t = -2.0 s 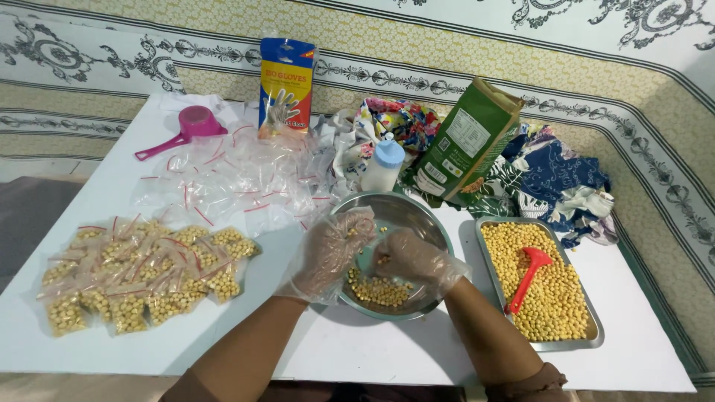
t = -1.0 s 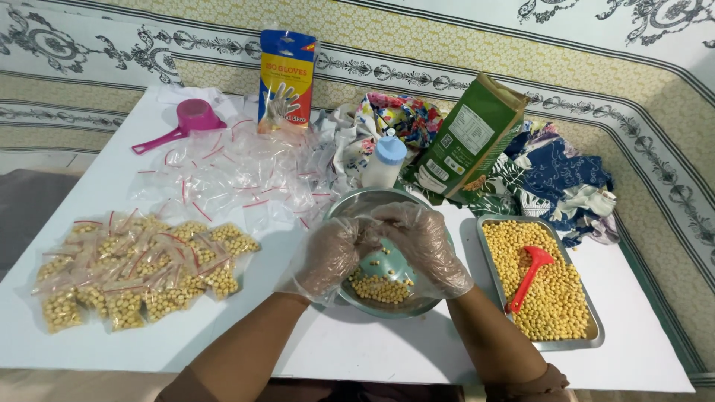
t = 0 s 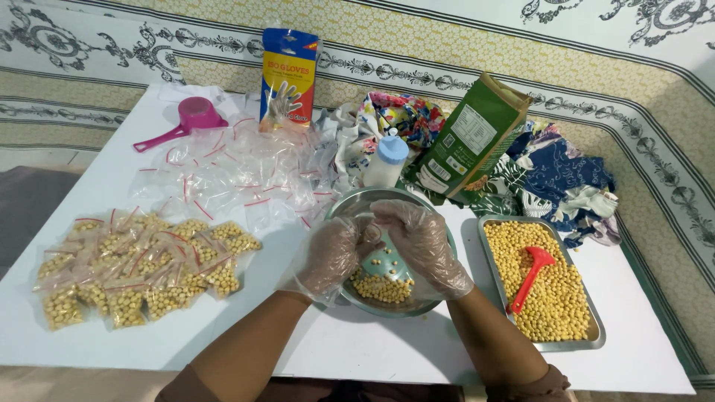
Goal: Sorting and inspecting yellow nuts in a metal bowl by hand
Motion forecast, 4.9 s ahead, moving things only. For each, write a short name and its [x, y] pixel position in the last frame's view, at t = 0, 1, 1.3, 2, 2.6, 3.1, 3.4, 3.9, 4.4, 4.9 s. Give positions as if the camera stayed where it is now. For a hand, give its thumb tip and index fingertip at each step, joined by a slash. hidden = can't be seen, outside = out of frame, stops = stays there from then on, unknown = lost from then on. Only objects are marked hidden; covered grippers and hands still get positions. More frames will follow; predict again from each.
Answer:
small clear zip bag of yellow nuts: [368, 231] [359, 220] [358, 220] [362, 223] [367, 231] [366, 232] [362, 221] [362, 220] [365, 225] [366, 233]
left hand: [384, 237]/[374, 232] [371, 222]/[364, 216] [376, 218]/[365, 202] [375, 224]/[372, 217] [385, 236]/[376, 228] [385, 241]/[376, 229] [377, 222]/[369, 214] [374, 223]/[369, 203] [373, 229]/[367, 222] [386, 241]/[370, 230]
right hand: [388, 220]/[372, 208] [376, 221]/[374, 214] [366, 302]/[372, 266] [387, 242]/[382, 236] [378, 223]/[376, 209] [376, 220]/[371, 206] [384, 247]/[383, 236] [375, 296]/[369, 279] [383, 247]/[378, 241] [373, 224]/[372, 212]

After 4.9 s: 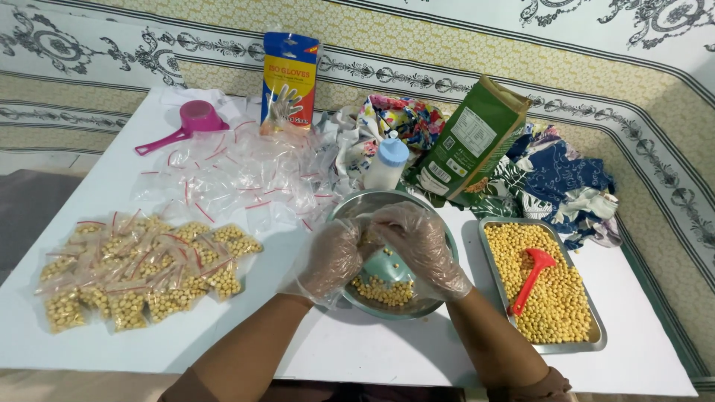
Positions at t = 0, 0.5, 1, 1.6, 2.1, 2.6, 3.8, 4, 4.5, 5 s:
small clear zip bag of yellow nuts: [366, 236] [366, 234] [367, 230] [374, 226] [374, 232] [372, 234] [346, 248] [293, 261] [231, 276] [244, 268]
left hand: [386, 244]/[370, 233] [382, 234]/[371, 225] [386, 229]/[378, 228] [377, 218]/[372, 212] [377, 219]/[380, 221] [377, 220]/[375, 220] [343, 234]/[339, 234] [286, 252]/[283, 247] [212, 246]/[228, 245] [233, 225]/[239, 223]
right hand: [372, 227]/[371, 215] [374, 226]/[370, 210] [381, 219]/[376, 203] [390, 217]/[384, 205] [385, 219]/[378, 208] [385, 220]/[380, 214] [349, 232]/[348, 233] [301, 259]/[307, 256] [237, 273]/[246, 269] [241, 290]/[246, 275]

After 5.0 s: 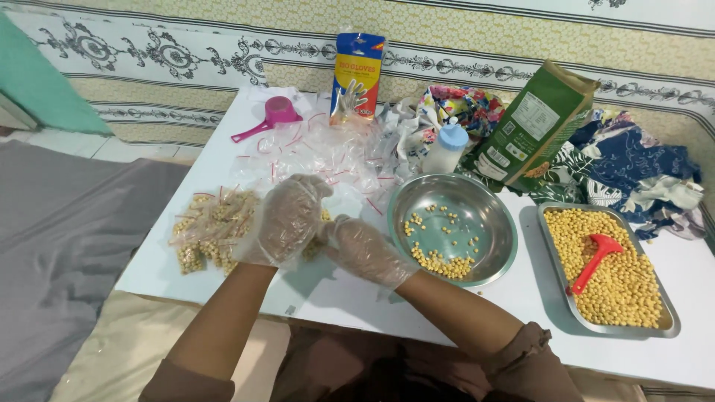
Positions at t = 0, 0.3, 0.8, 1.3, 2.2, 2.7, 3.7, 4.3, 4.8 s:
small clear zip bag: hidden hidden hidden [370, 166] [449, 200] [447, 204] [450, 206] [441, 202] [428, 198]
left hand: [315, 195]/[319, 194] [355, 166]/[357, 166] [388, 140]/[382, 141] [375, 143]/[362, 143] [451, 223]/[452, 184] [447, 221]/[449, 191] [455, 215]/[448, 188] [453, 206]/[436, 179] [448, 200]/[433, 175]
right hand: [322, 247]/[325, 237] [377, 191]/[375, 187] [373, 180]/[379, 177] [371, 174]/[370, 156] [450, 195]/[450, 179] [452, 207]/[452, 182] [459, 199]/[455, 190] [450, 214]/[453, 206] [422, 237]/[424, 237]

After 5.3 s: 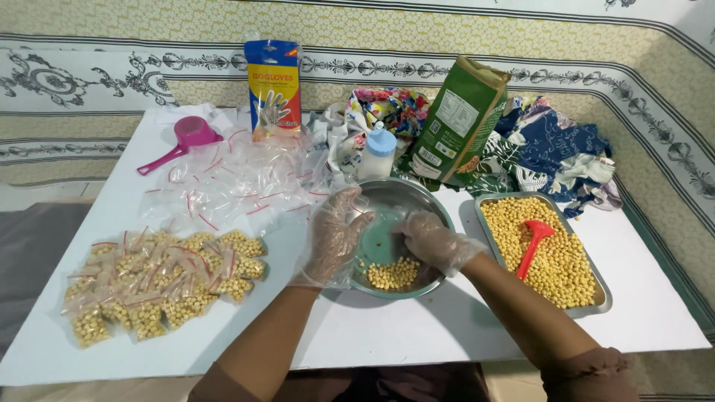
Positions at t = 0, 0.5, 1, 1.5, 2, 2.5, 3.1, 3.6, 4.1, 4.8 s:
left hand: [375, 212]/[358, 187] [377, 218]/[361, 193] [378, 220]/[365, 197] [382, 223]/[370, 204] [383, 226]/[366, 204] [380, 227]/[370, 209] [378, 220]/[372, 201] [371, 213]/[363, 203] [370, 213]/[354, 205] [367, 211]/[351, 198]
right hand: [402, 242]/[397, 242] [399, 278]/[394, 259] [368, 280]/[357, 261] [382, 225]/[375, 219] [363, 219]/[355, 213] [363, 217]/[355, 209] [370, 205]/[349, 195] [378, 209]/[369, 199] [373, 270]/[373, 263] [366, 284]/[362, 270]

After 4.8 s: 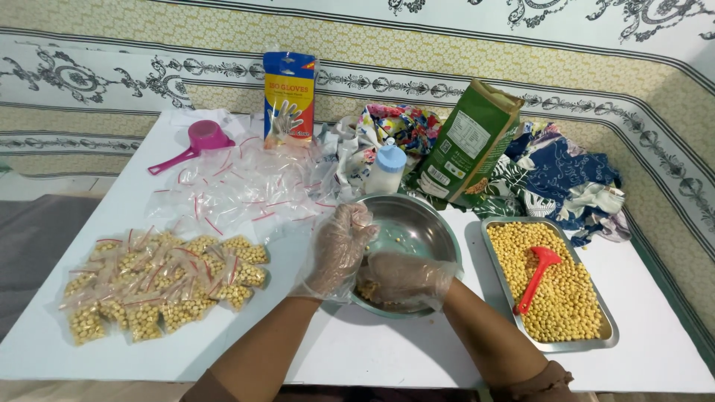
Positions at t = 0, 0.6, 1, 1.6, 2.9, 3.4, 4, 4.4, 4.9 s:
small clear zip bag: [360, 221] [362, 224] [362, 223] [363, 227] [371, 238] [364, 225] stops
left hand: [376, 225]/[361, 211] [378, 230]/[365, 211] [381, 232]/[366, 211] [379, 226]/[373, 224] [389, 249]/[383, 231] [383, 235]/[370, 217] [377, 231]/[364, 207] stops
right hand: [370, 298]/[367, 283] [400, 277]/[410, 269] [378, 299]/[366, 276] [391, 270]/[391, 266] [378, 225]/[360, 210] [394, 244]/[397, 236] [378, 271]/[380, 261] [388, 287]/[377, 284] [408, 296]/[405, 287]

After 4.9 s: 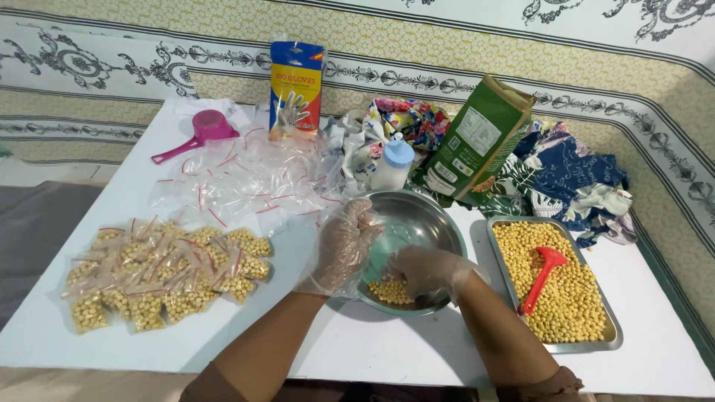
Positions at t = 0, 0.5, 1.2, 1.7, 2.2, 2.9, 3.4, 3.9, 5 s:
small clear zip bag: [364, 220] [366, 223] [372, 231] [377, 237] [378, 236] [384, 231] [374, 218] stops
left hand: [383, 229]/[370, 205] [385, 233]/[372, 207] [383, 238]/[383, 226] [394, 240]/[386, 228] [389, 248]/[387, 232] [402, 236]/[397, 220] [388, 222]/[381, 213] [386, 220]/[376, 212] [383, 224]/[379, 221]
right hand: [412, 294]/[409, 285] [383, 289]/[375, 264] [399, 241]/[396, 232] [375, 232]/[368, 216] [381, 220]/[370, 210] [382, 223]/[379, 208] [383, 227]/[399, 237] [383, 296]/[380, 278] [394, 266]/[397, 261]

